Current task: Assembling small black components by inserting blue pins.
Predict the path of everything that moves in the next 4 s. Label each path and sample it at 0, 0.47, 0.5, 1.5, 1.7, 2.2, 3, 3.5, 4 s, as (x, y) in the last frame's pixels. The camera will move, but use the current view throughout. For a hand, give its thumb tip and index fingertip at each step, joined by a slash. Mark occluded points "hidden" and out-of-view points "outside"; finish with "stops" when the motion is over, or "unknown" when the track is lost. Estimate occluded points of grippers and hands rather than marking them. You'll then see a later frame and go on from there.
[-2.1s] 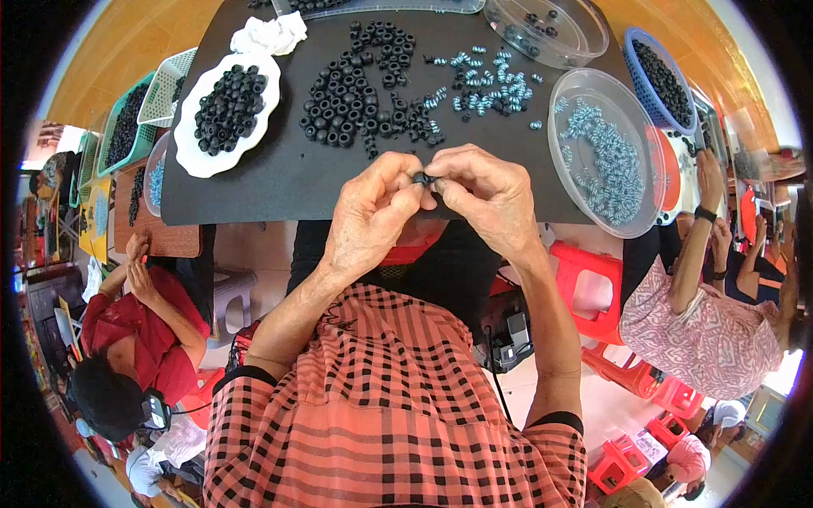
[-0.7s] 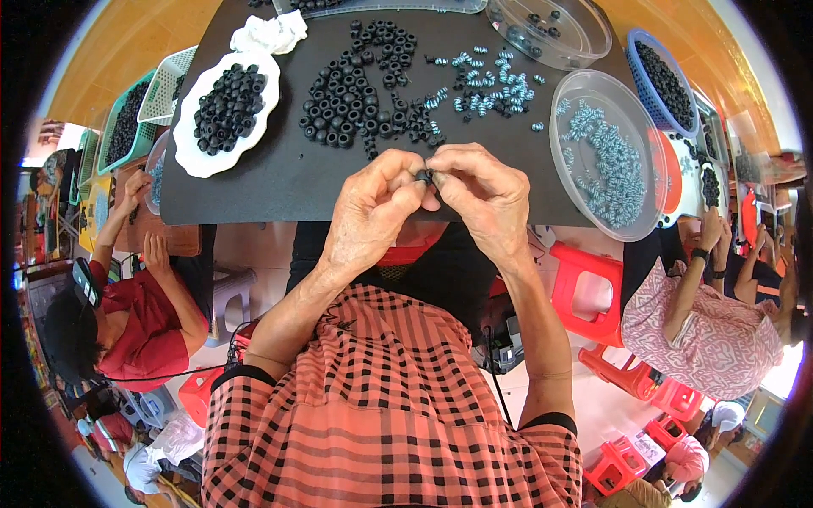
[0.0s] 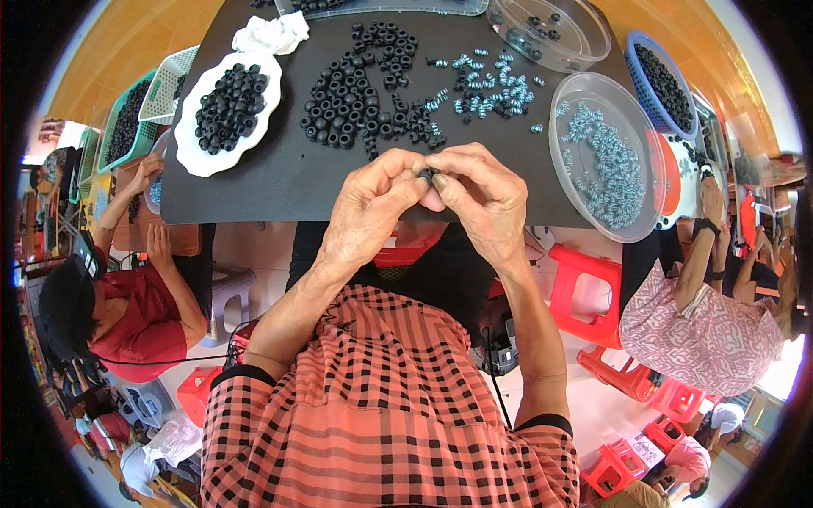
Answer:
round black component: (428, 175) (426, 182) (425, 182) (432, 184) (431, 184) (435, 180) (441, 177) (438, 189) (554, 16)
left hand: (415, 179)/(433, 171) (416, 188)/(430, 177) (416, 189)/(431, 179) (421, 187)/(435, 186) (421, 187)/(432, 187) (424, 184)/(431, 190) (427, 176)/(446, 193) (384, 155)/(415, 175) (408, 167)/(423, 177)
right hand: (438, 183)/(430, 161) (441, 184)/(430, 168) (441, 185)/(430, 169) (427, 194)/(428, 166) (425, 194)/(426, 165) (425, 189)/(429, 161) (428, 188)/(438, 155) (425, 198)/(429, 178) (562, 24)/(568, 15)

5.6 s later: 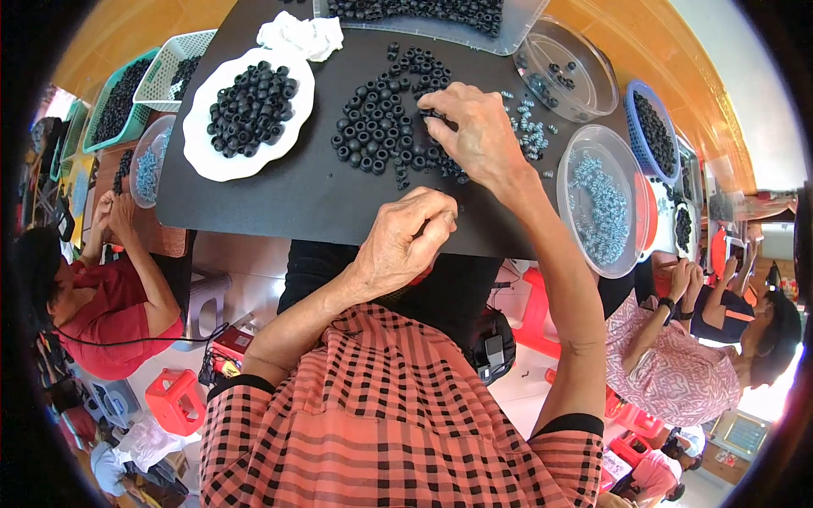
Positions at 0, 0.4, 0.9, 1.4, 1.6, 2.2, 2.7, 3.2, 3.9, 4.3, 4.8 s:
round black component: (427, 113) (434, 117) (435, 197) (435, 192) (434, 192) (433, 184) (441, 196) (439, 193) (443, 200) (436, 196) (435, 189)
blue pin: hidden hidden hidden hidden (470, 130) (450, 174) (450, 198) hidden hidden hidden hidden
small black cap: hidden hidden hidden hidden hidden hidden hidden hidden hidden (431, 118) (460, 170)
left hand: (443, 216)/(448, 217) (440, 209)/(448, 210) (431, 206)/(432, 184) (431, 196)/(441, 190) (425, 193)/(443, 194) (423, 185)/(442, 189) (440, 200)/(445, 191) (434, 196)/(447, 194) (437, 203)/(448, 201) (433, 200)/(443, 198) (429, 192)/(443, 190)
right hand: (436, 120)/(431, 104) (444, 130)/(441, 111) (447, 211)/(450, 193) (487, 157)/(487, 146) (488, 128)/(479, 116) (459, 181)/(457, 170) (456, 208)/(462, 198) (451, 203)/(446, 183) (454, 188)/(452, 181) (439, 120)/(436, 108) (464, 174)/(461, 160)

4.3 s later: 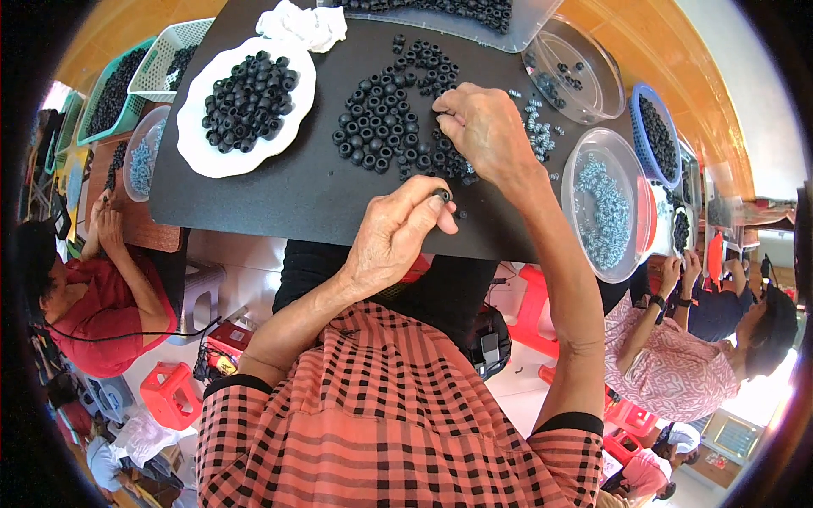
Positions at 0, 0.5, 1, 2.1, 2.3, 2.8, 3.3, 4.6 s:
round black component: (441, 196) (440, 189) (442, 190) (446, 199) (449, 196) (453, 198) stops
small black cap: (437, 114) (467, 170) (452, 192) hidden hidden hidden hidden hidden
left hand: (438, 200)/(448, 197) (434, 192)/(448, 189) (438, 195)/(449, 191) (440, 202)/(447, 198) (441, 202)/(454, 203) (439, 193)/(464, 190) (442, 201)/(457, 209) (447, 204)/(462, 202)
right hand: (445, 116)/(442, 103) (470, 174)/(469, 160) (460, 199)/(454, 185) (458, 207)/(455, 188) (456, 208)/(456, 185) (458, 210)/(462, 184) (470, 205)/(467, 190) (465, 207)/(467, 188)

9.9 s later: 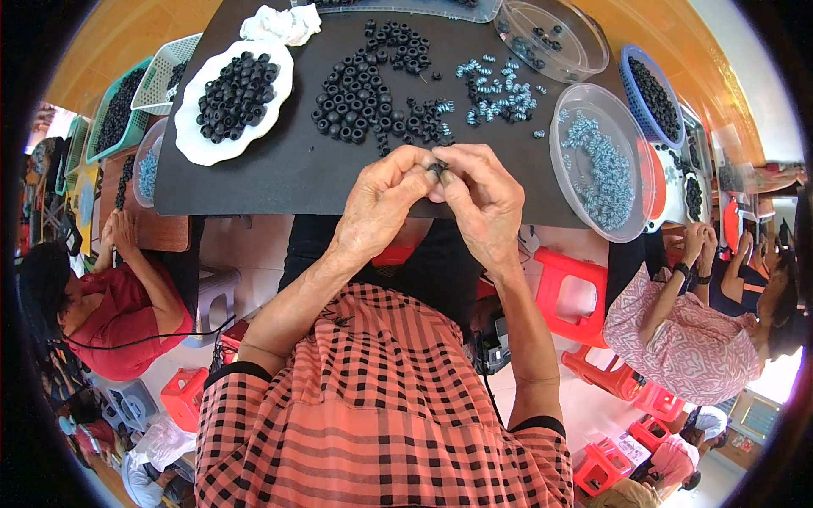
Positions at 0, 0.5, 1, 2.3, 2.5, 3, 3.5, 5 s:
round black component: (437, 168) (437, 173) (437, 167) (463, 173) (525, 103) hidden hidden hidden
left hand: (428, 172)/(442, 171) (428, 170)/(447, 173) (426, 171)/(443, 172) (417, 151)/(428, 187) (415, 161)/(430, 192) (446, 164)/(447, 189) (449, 189)/(441, 183) (451, 176)/(454, 181)
right hand: (441, 179)/(440, 156) (437, 184)/(438, 154) (432, 180)/(434, 148) (457, 181)/(459, 167) (524, 110)/(522, 98) (532, 57)/(529, 45) (387, 225)/(396, 221) (393, 224)/(403, 223)

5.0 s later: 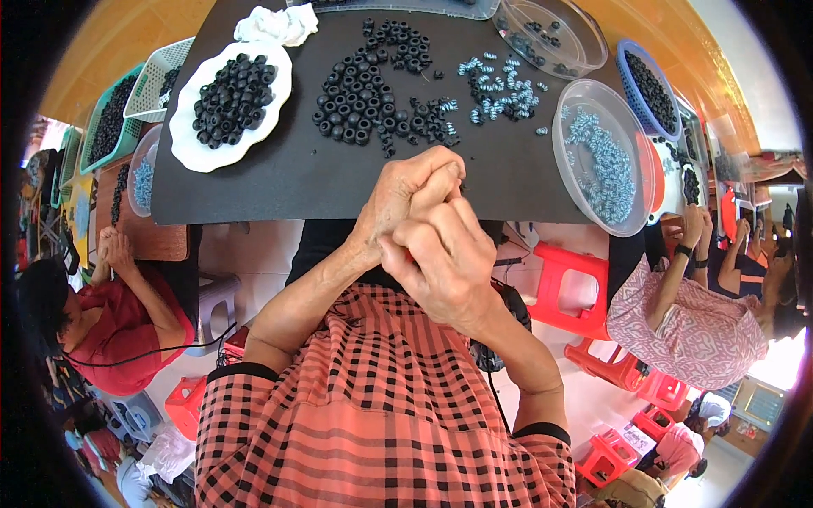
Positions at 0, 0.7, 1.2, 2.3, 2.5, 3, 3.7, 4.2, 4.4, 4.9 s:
round black component: hidden hidden hidden (424, 73) (432, 93) (453, 170) (447, 166) (460, 184) (451, 178) (452, 173)
small black insert: hidden hidden hidden hidden hidden hidden (479, 182) (497, 146) (496, 144) (500, 139)
left hand: (456, 176)/(458, 180) (454, 168)/(454, 182) (453, 168)/(455, 181) (453, 177)/(459, 186) (430, 167)/(442, 180) (438, 162)/(453, 166) (446, 168)/(454, 170) (453, 185)/(464, 181) (444, 179)/(456, 175) (445, 174)/(455, 173)
right hand: (401, 226)/(412, 226) (403, 223)/(415, 224) (394, 225)/(401, 222) (420, 77)/(422, 66) (435, 102)/(439, 83) (467, 181)/(466, 164) (482, 188)/(489, 181) (493, 150)/(499, 145) (492, 144)/(498, 138) (554, 157)/(559, 146)

